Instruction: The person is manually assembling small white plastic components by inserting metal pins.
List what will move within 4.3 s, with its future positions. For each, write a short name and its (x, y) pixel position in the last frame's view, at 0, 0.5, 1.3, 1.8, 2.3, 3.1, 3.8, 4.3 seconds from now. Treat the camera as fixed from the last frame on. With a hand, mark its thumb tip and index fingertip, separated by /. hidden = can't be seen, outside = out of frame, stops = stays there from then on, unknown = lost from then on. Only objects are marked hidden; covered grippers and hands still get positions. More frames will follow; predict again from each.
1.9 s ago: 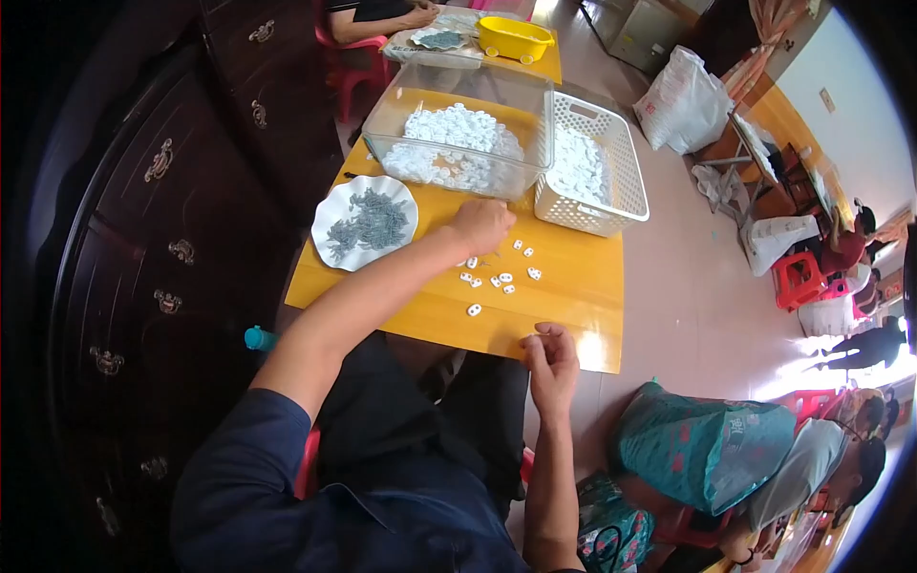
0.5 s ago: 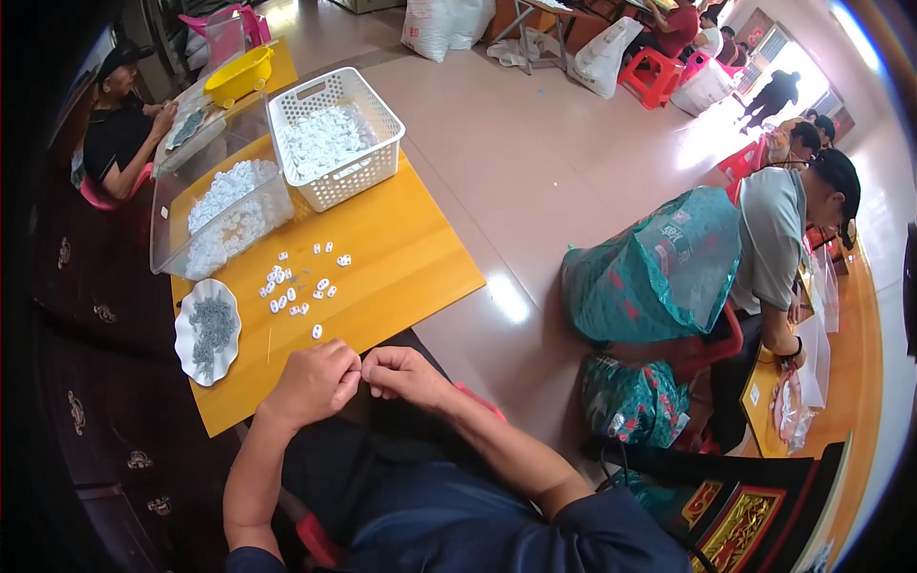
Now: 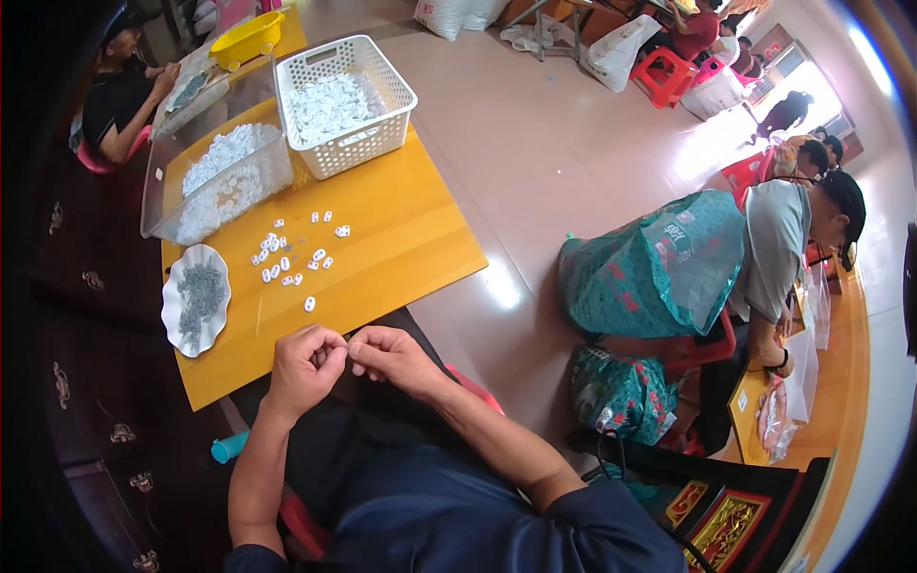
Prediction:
left hand: (340, 350)/(338, 348) (360, 352)/(359, 353) (357, 343)/(356, 346) (356, 341)/(355, 345) (353, 336)/(352, 339) (353, 335)/(350, 339) (357, 338)/(356, 341) (316, 313)/(310, 305)
right hand: (354, 346)/(353, 359) (380, 325)/(370, 334) (371, 334)/(368, 336) (371, 337)/(366, 337) (376, 329)/(372, 330) (373, 332)/(374, 326) (371, 335)/(379, 327) (374, 328)/(383, 322)

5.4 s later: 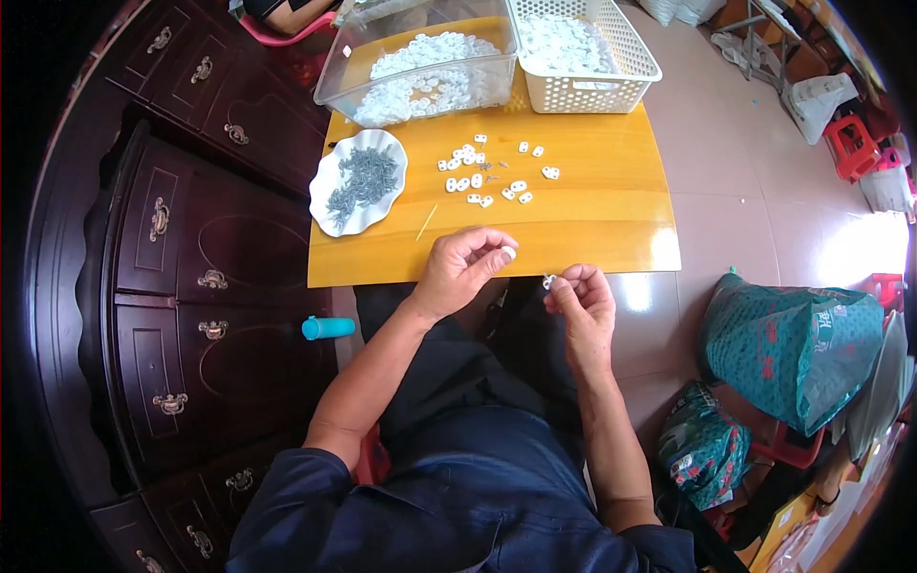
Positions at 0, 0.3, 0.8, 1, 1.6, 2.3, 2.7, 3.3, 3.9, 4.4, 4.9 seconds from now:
oval white plastic cover: (509, 252) (508, 252) (520, 273) (523, 275) (527, 275) (532, 276) (534, 279) (538, 282) (543, 282) stops
left hand: (507, 255)/(511, 248) (507, 253)/(513, 245) (514, 279)/(529, 261) (516, 282)/(529, 266) unknown

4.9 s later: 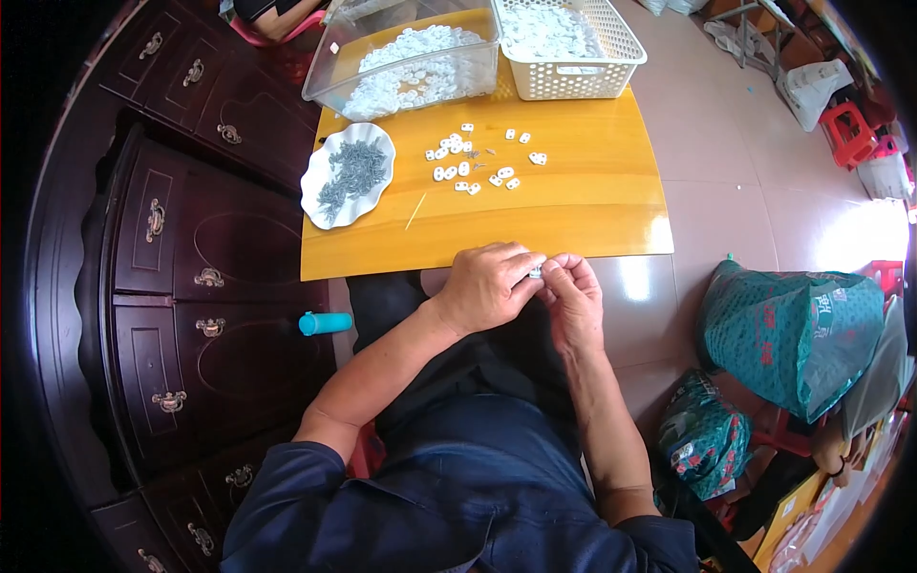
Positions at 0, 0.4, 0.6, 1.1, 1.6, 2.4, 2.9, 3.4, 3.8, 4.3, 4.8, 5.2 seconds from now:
oval white plastic cover: (536, 272) (538, 268) (539, 265) (547, 223) (558, 214) stops
small white plastic insert: (474, 188) (474, 188) (474, 188) (474, 188) (474, 188) (474, 188) (474, 188) (474, 188) (474, 188) (474, 188) (474, 188) (476, 206)
left hand: (538, 278)/(540, 259) (540, 278)/(543, 257) (544, 276)/(547, 255) (545, 231)/(546, 215) (478, 163)/(478, 160) (474, 145)/(478, 154) (499, 192)/(505, 195) (466, 184)/(472, 188) (479, 206)/(481, 210) (478, 230)/(482, 229) (444, 228)/(445, 229) (442, 228)/(444, 230)
right hand: (552, 264)/(555, 263) (555, 263)/(559, 263) (557, 260)/(561, 261) (561, 259)/(566, 257) (551, 262)/(554, 259) (550, 264)/(553, 262) (513, 217)/(510, 212) (495, 197)/(491, 199) (497, 215)/(488, 219) (495, 228)/(486, 241) (486, 191)/(489, 185) (484, 190)/(491, 188)

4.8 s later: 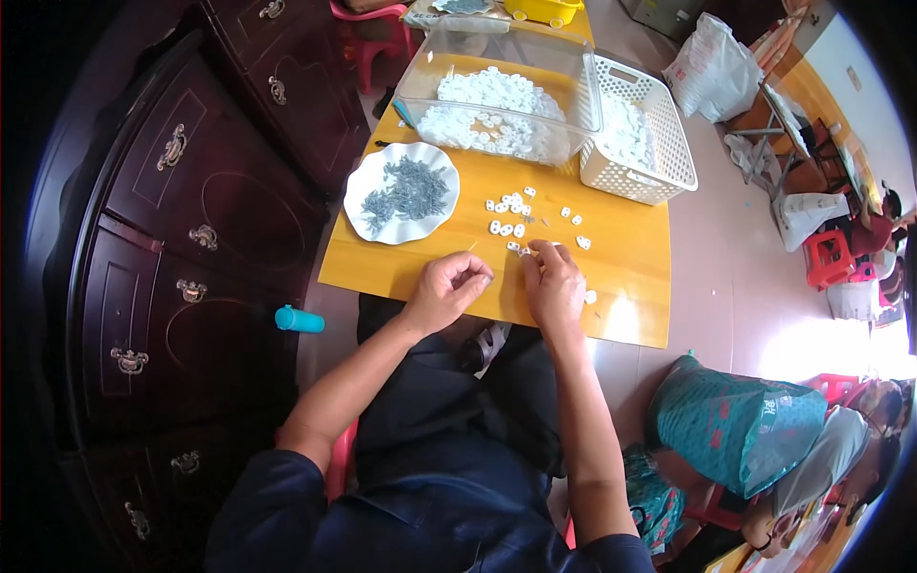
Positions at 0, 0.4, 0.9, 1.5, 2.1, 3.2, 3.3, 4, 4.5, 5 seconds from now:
oval white plastic cover: (554, 246) (554, 246) (554, 246) (554, 246) (554, 246) (554, 246) (552, 244) (554, 269) (541, 314) (542, 320)
small white plastic insert: (524, 251) (522, 268) (520, 291) (540, 324) (542, 328) (562, 325) (562, 324) (557, 327) (545, 330) (545, 331)
left hand: (487, 279)/(486, 280) (484, 278)/(485, 280) (499, 281)/(500, 282) (532, 313)/(531, 315) (538, 318)/(535, 321) (548, 247)/(550, 236) (552, 245)/(553, 232) (552, 272)/(557, 266) (538, 322)/(551, 308) (538, 327)/(552, 315)
right hand: (532, 256)/(534, 251) (526, 253)/(532, 253) (524, 295)/(530, 293) (545, 327)/(550, 320) (545, 328)/(554, 325) (565, 325)/(575, 327) (566, 325)/(576, 327) (560, 329)/(570, 328) (550, 330)/(558, 327) (548, 331)/(558, 328)

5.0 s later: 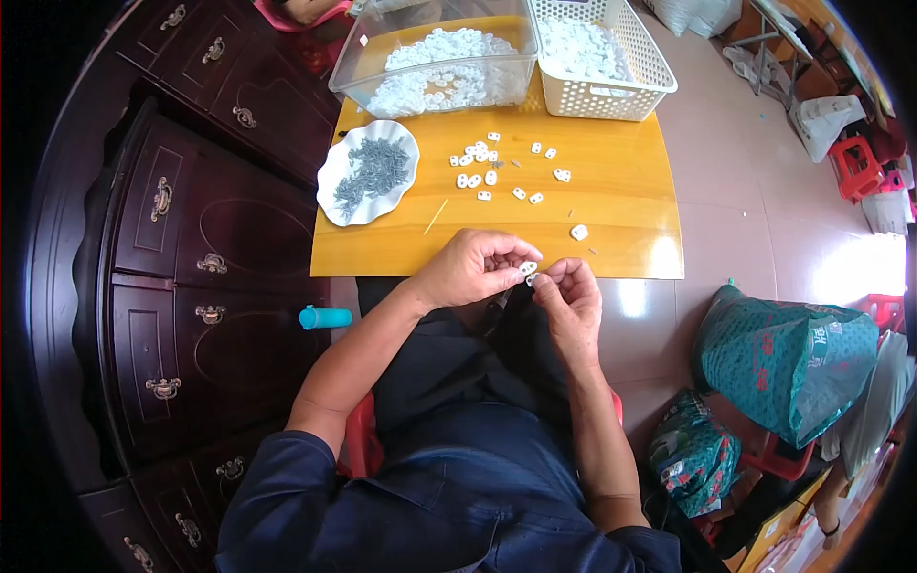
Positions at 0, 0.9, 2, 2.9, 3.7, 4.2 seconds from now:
oval white plastic cover: (527, 268) (541, 274) (544, 272) (586, 232) stops
left hand: (524, 277)/(537, 261) (543, 292)/(550, 262) (543, 284)/(547, 265) (583, 257)/(589, 240) (508, 224)/(505, 220) (489, 198)/(488, 194)
right hand: (538, 279)/(549, 274) (547, 275)/(557, 273) (557, 270)/(563, 269) (611, 266)/(615, 264) (604, 266)/(609, 265) (564, 273)/(569, 271)

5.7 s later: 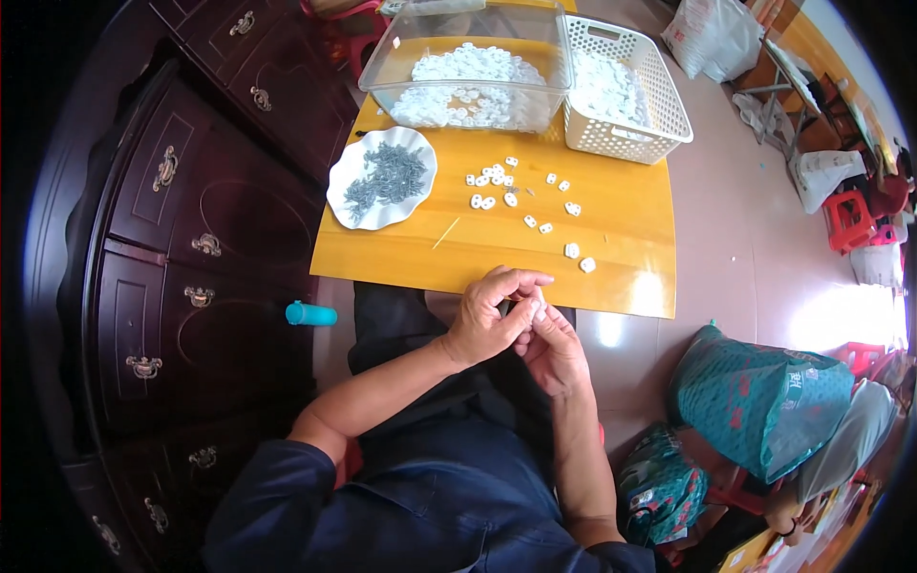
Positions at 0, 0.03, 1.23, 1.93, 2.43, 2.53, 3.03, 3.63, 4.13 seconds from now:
left hand: (533, 301)/(544, 284) (533, 302)/(544, 284) (523, 297)/(518, 298) (525, 299)/(521, 300) (526, 299)/(522, 300) (527, 300)/(524, 300) (514, 283)/(513, 277) (473, 203)/(475, 193) (477, 208)/(472, 203)

